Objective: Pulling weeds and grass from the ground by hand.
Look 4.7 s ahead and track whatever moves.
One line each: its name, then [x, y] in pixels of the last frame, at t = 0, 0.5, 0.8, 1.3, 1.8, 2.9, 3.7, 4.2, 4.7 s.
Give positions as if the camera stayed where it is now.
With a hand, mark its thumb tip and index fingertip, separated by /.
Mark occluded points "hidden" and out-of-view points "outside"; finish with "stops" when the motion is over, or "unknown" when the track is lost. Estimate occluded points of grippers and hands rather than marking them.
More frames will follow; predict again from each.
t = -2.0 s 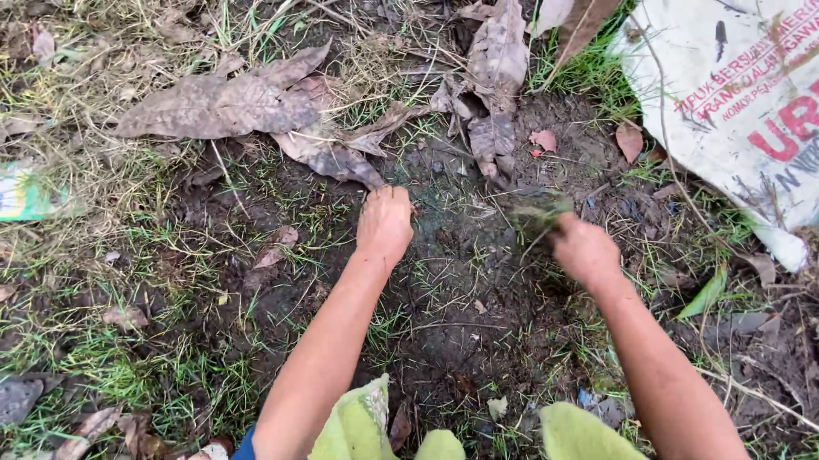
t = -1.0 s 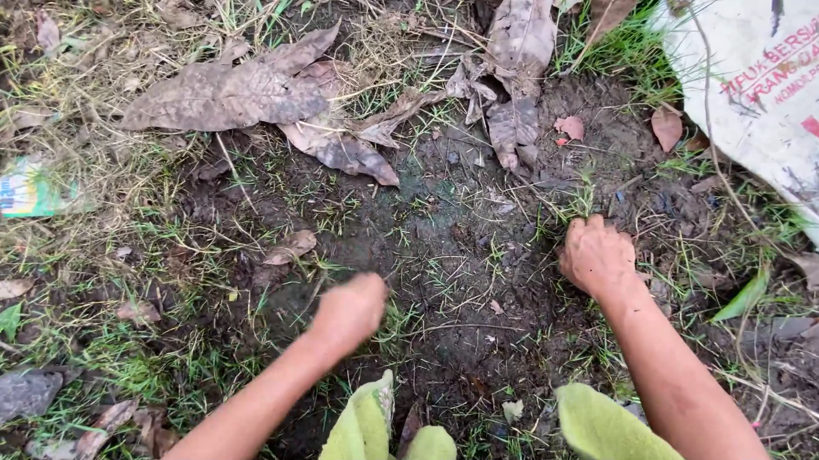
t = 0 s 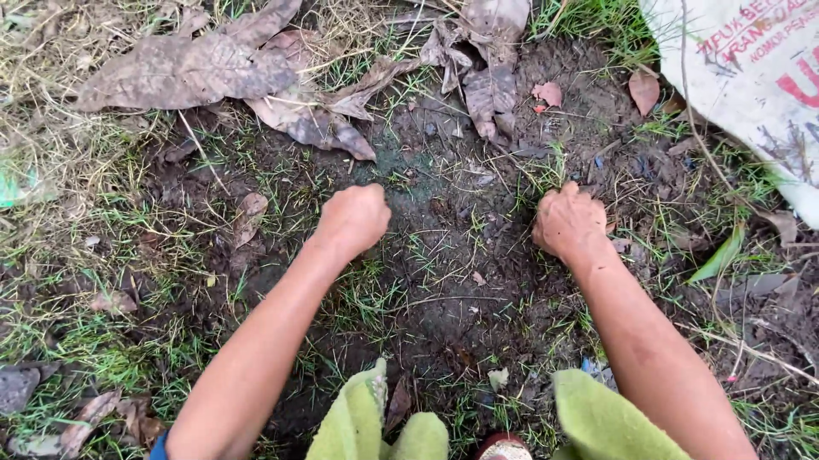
long thin bent twig: [755, 353] [755, 353] [755, 353] [755, 353] [755, 353] [755, 353] outside outside outside
muddy tuft of grass: [550, 172] [515, 171] [480, 241] [490, 234] [490, 234] hidden hidden hidden hidden
left hand: [376, 208]/[370, 209] [405, 250]/[403, 215] [435, 220]/[431, 202] [411, 210]/[403, 194] [413, 210]/[405, 197] [429, 212]/[425, 200] [413, 220]/[408, 191] [408, 217]/[402, 196] [660, 283]/[683, 271]
right hand: [545, 223]/[561, 207] [522, 212]/[522, 204] [505, 288]/[511, 243] [673, 297]/[683, 267] [697, 273]/[690, 264] [649, 309]/[649, 296] [730, 364]/[729, 365] [775, 364]/[765, 369] [790, 401]/[800, 376]

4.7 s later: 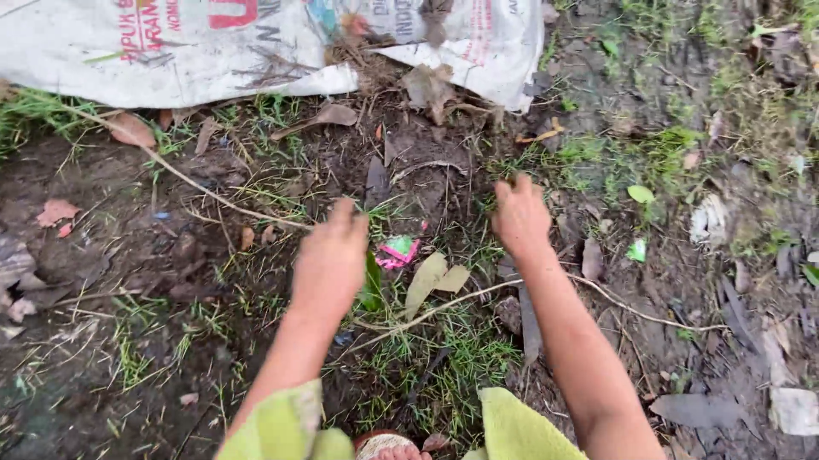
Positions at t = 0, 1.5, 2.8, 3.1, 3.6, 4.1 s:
curled brown leaf with long stalk: [331, 116] [331, 116] [331, 116] [331, 116] [335, 133] [337, 147]
left hand: [348, 243]/[356, 216] [292, 288]/[293, 276] [258, 330]/[253, 329] [276, 336]/[258, 327] stops
right hand: [504, 215]/[497, 192] [432, 180]/[434, 182] [317, 154]/[331, 172] [303, 162]/[310, 154] [302, 127]/[306, 124] [306, 174]/[319, 179]

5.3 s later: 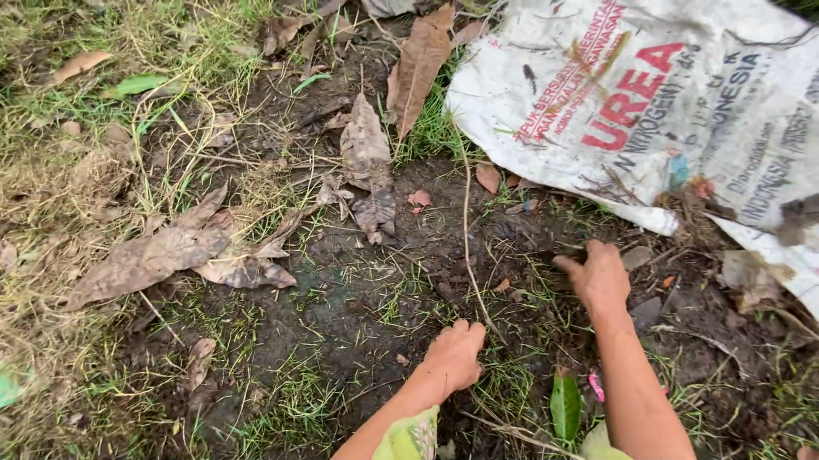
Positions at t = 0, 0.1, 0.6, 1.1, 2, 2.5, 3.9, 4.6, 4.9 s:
curled brown leaf with long stalk: [636, 258] [636, 258] [636, 258] [636, 258] [611, 280] [578, 305] stops
left hand: [471, 367]/[475, 344] [469, 362]/[473, 339] [457, 344]/[450, 324] [449, 343]/[443, 324] [548, 346]/[552, 308] [600, 343]/[582, 329] [775, 347]/outside [696, 344]/[725, 323] [673, 363]/[667, 362]
right hand: [558, 259]/[587, 251] [555, 275]/[564, 271] [696, 347]/[696, 340] [699, 434]/[694, 422] [807, 409]/outside [806, 411]/[809, 395] [779, 432]/[787, 422] outside/[818, 451] outside/[800, 456]

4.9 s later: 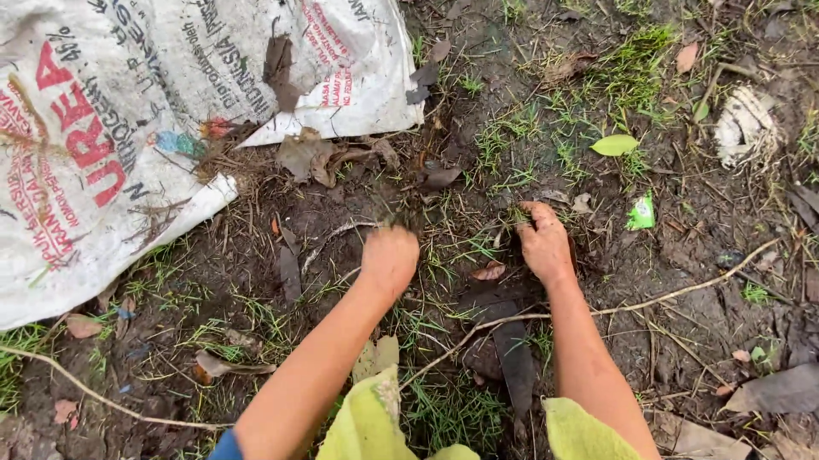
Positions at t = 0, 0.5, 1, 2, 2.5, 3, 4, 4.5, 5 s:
split pale yellow leaf: [377, 358] [377, 358] [377, 358] [377, 358] [377, 358] [377, 358] [377, 358] [377, 358] [340, 355]
long dark grey leaf: [512, 351] [512, 351] [512, 351] [512, 351] [512, 351] [512, 351] [512, 351] [503, 366] [493, 378]
left hand: [398, 250]/[397, 251] [415, 240]/[415, 234] [373, 289]/[379, 276] [340, 315]/[347, 299] [407, 343]/[389, 324] [375, 324]/[379, 316] [374, 367]/[373, 372] [378, 309]/[395, 276] [344, 337]/[349, 336]
right hand: [522, 226]/[519, 216] [496, 217]/[504, 210] [487, 170]/[489, 157] [456, 263]/[449, 256] [439, 296]/[433, 276] [464, 321]/[454, 315] [459, 270]/[456, 253] [497, 356]/[494, 351] [436, 248]/[443, 237]

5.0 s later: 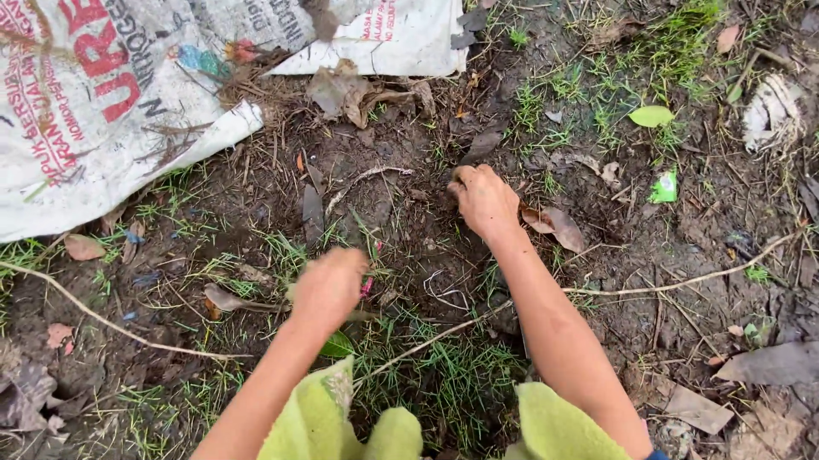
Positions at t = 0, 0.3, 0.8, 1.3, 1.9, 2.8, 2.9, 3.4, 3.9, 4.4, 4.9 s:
long thin bent twig: [566, 291] [566, 291] [566, 291] [566, 291] [525, 278] [532, 311] stops
split pale yellow leaf: [351, 292] [328, 286] [272, 271] [277, 307] [277, 307] [277, 307] [231, 307] [186, 273] stops
dark clump of grass and soil: hidden hidden hidden hidden hidden hidden hidden hidden hidden [398, 311] [408, 260]
left hand: [355, 274]/[360, 275] [355, 268]/[338, 233] [258, 261]/[257, 251] [354, 308]/[360, 298] [364, 313]/[372, 296] [367, 319]/[370, 317] [337, 297]/[345, 283] [359, 299]/[373, 276] [366, 292]/[371, 288] [273, 300]/[260, 281] [375, 310]/[371, 307]
right hand: [451, 186]/[458, 176] [493, 239]/[506, 244] [507, 276]/[505, 268] [411, 303]/[397, 289] [487, 250]/[512, 257] [421, 292]/[412, 282] [440, 324]/[429, 311] [472, 312]/[461, 295] [451, 309]/[442, 304] [394, 334]/[408, 308] [421, 254]/[429, 241]

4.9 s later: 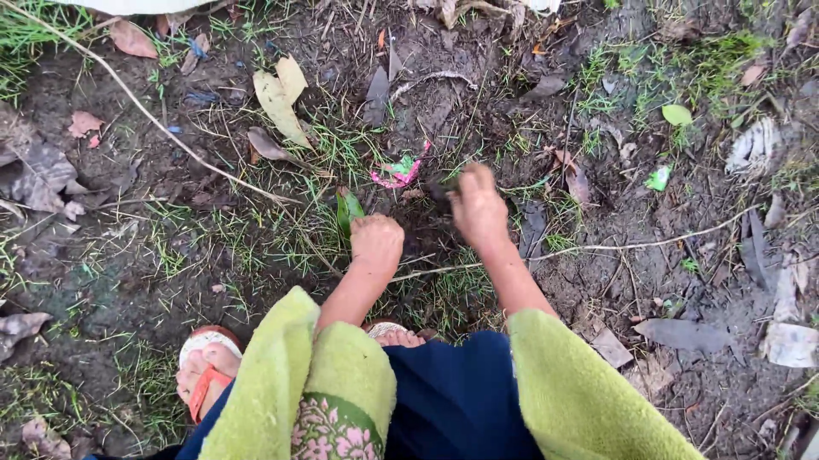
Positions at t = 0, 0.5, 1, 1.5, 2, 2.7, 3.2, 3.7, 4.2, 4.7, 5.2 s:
long dark grey leaf: [531, 230] [531, 230] [531, 230] [531, 230] [531, 230] [531, 230] [531, 230] [548, 230] [581, 224] [617, 218] [617, 218]
dark clump of grass and soil: [443, 190] [492, 182] hidden hidden hidden hidden hidden hidden hidden hidden hidden
left hand: [385, 233]/[381, 229] [343, 152]/[344, 154] [407, 244]/[409, 237] [444, 267]/[452, 239] [423, 249]/[428, 252] [417, 244]/[430, 219] [421, 240]/[426, 240] [389, 270]/[388, 270] [434, 293]/[435, 256] [361, 218]/[364, 210] [454, 272]/[435, 263]
right hand: [458, 188]/[469, 180] [519, 186]/[528, 175] [451, 262]/[476, 247] [503, 267]/[498, 271] [603, 221]/[595, 226] [501, 274]/[512, 280] [544, 226]/[557, 202] [623, 264]/[621, 255] [550, 218]/[553, 213] [551, 239]/[556, 234] [560, 256]/[556, 256]

